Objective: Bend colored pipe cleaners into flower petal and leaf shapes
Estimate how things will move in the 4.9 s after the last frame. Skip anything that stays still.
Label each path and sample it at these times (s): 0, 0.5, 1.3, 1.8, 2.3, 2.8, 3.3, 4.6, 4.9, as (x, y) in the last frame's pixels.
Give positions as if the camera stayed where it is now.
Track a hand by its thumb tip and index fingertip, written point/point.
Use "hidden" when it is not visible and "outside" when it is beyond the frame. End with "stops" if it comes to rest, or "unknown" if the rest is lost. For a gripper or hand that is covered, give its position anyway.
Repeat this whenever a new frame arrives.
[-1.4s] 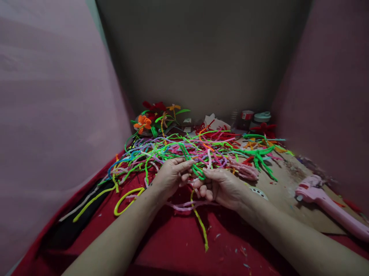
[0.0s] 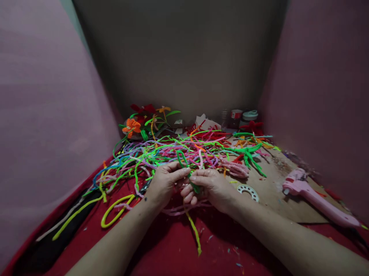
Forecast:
green pipe cleaner: (189, 171) (190, 172) (192, 172) (195, 177) (191, 173) (191, 170) (189, 171) (189, 175) (188, 185)
left hand: (190, 171)/(186, 175) (192, 171)/(189, 174) (187, 174)/(196, 169) (188, 180)/(190, 182) (189, 174)/(186, 178) (189, 176)/(184, 185) (185, 172)/(182, 180) (188, 177)/(188, 182) (191, 177)/(188, 182)
right hand: (189, 180)/(189, 185) (190, 180)/(190, 182) (196, 176)/(195, 178) (195, 181)/(197, 188) (197, 176)/(195, 184) (193, 183)/(194, 192) (192, 178)/(193, 185) (190, 180)/(192, 187) (189, 185)/(189, 192)

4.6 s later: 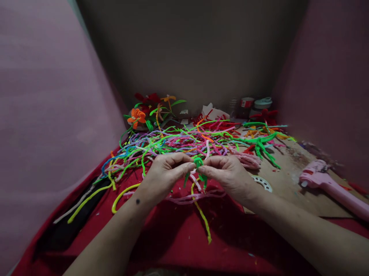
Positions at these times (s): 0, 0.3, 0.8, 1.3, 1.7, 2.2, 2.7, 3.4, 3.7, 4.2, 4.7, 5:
green pipe cleaner: (198, 164) (197, 174) (197, 176) (197, 177) (200, 174) (204, 161) (203, 161) (207, 162) (208, 161) (203, 165) (206, 169) (207, 168)
left hand: (197, 165)/(197, 171) (200, 166)/(197, 171) (199, 164)/(197, 170) (199, 164)/(199, 167) (199, 163)/(198, 167) (202, 169)/(200, 173) (202, 168)/(198, 170) (199, 172)/(201, 171) (201, 174)/(202, 179) (200, 176)/(198, 178) (205, 175)/(202, 176) (205, 174)/(203, 174)
right hand: (199, 169)/(201, 176) (198, 174)/(198, 181) (197, 179)/(200, 182) (198, 181)/(206, 189) (199, 178)/(206, 184) (203, 168)/(205, 169) (202, 169)/(196, 167) (205, 170)/(202, 173) (205, 171)/(205, 175) (202, 160)/(204, 167) (208, 156)/(211, 164) (206, 156)/(207, 163)

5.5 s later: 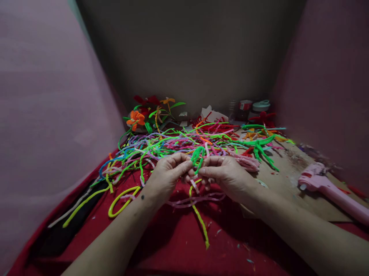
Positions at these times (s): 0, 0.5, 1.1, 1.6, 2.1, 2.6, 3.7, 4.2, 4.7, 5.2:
green pipe cleaner: (198, 158) (199, 156) (199, 158) (200, 158) (200, 158) (205, 161) (203, 167) (203, 167) (200, 157) (195, 168)
left hand: (195, 162)/(193, 166) (199, 168)/(197, 169) (200, 172)/(196, 177) (197, 170)/(196, 174) (197, 171)/(198, 174) (201, 167)/(200, 172) (202, 175)/(197, 183) (203, 177)/(196, 182) (202, 170)/(197, 176) (197, 168)/(198, 161)
right hand: (199, 172)/(203, 174) (205, 163)/(206, 165) (210, 166)/(207, 171) (205, 167)/(206, 171) (201, 168)/(204, 171) (202, 161)/(201, 165) (204, 160)/(202, 166) (205, 160)/(211, 166) (199, 167)/(201, 173) (196, 175)/(204, 188)

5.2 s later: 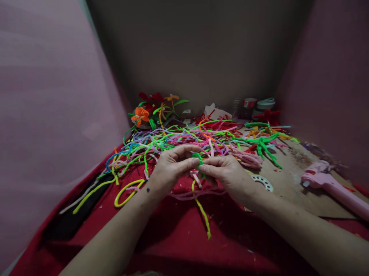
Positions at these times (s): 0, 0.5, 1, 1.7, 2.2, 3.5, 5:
green pipe cleaner: (198, 161) (201, 168) (198, 158) (209, 156) (208, 157) (205, 160) (206, 163)
left hand: (200, 161)/(201, 155) (197, 164)/(200, 166) (201, 161)/(196, 167) (205, 165)/(204, 167) (205, 169)/(201, 172) (204, 164)/(200, 171) (208, 168)/(202, 173)
right hand: (200, 168)/(207, 180) (198, 172)/(200, 181) (199, 166)/(202, 172) (206, 161)/(211, 161) (204, 164)/(207, 165) (207, 155)/(207, 162) (208, 156)/(210, 165)

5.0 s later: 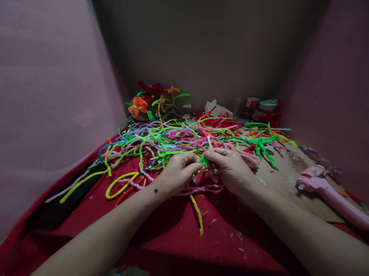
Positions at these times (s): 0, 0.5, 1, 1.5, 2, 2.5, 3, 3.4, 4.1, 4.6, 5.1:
green pipe cleaner: (204, 160) (207, 157) (208, 155) (210, 157) (210, 154) (212, 154) (210, 157) (214, 154) (208, 156) (205, 156) (203, 157)
left hand: (205, 165)/(199, 170) (203, 164)/(199, 170) (203, 164)/(201, 168) (198, 160)/(195, 167) (203, 164)/(200, 165) (201, 169)/(206, 169) (202, 166)/(199, 170) (201, 169)/(202, 168) (196, 166)/(194, 177) (205, 165)/(198, 174) (204, 164)/(197, 175)
right hand: (206, 153)/(208, 163) (205, 154)/(208, 167) (203, 157)/(205, 165) (203, 164)/(205, 167) (204, 161)/(208, 165) (205, 162)/(211, 164) (204, 162)/(203, 162) (203, 158)/(211, 162) (202, 155)/(203, 165) (214, 143)/(205, 161) (205, 151)/(201, 157)

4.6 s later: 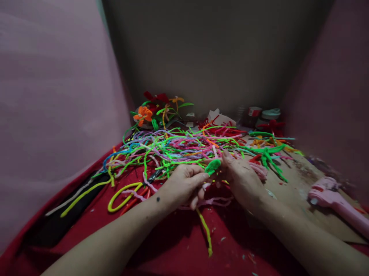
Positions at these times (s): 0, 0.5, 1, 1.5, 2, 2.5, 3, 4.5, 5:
green pipe cleaner: (213, 166) (210, 167) (211, 168) (240, 144) (262, 160) stops
left hand: (214, 176)/(207, 187) (212, 175)/(205, 187) (215, 175)/(208, 184) (239, 148)/(230, 155) (241, 155)/(237, 159) (192, 137)/(189, 132) (188, 161)/(189, 162) (186, 166)/(191, 160) (187, 135)/(187, 134)
right hand: (222, 155)/(213, 172) (213, 162)/(209, 168) (216, 160)/(211, 164) (193, 203)/(200, 210) (191, 202)/(198, 207) (194, 202)/(204, 212) (196, 202)/(208, 216) stops

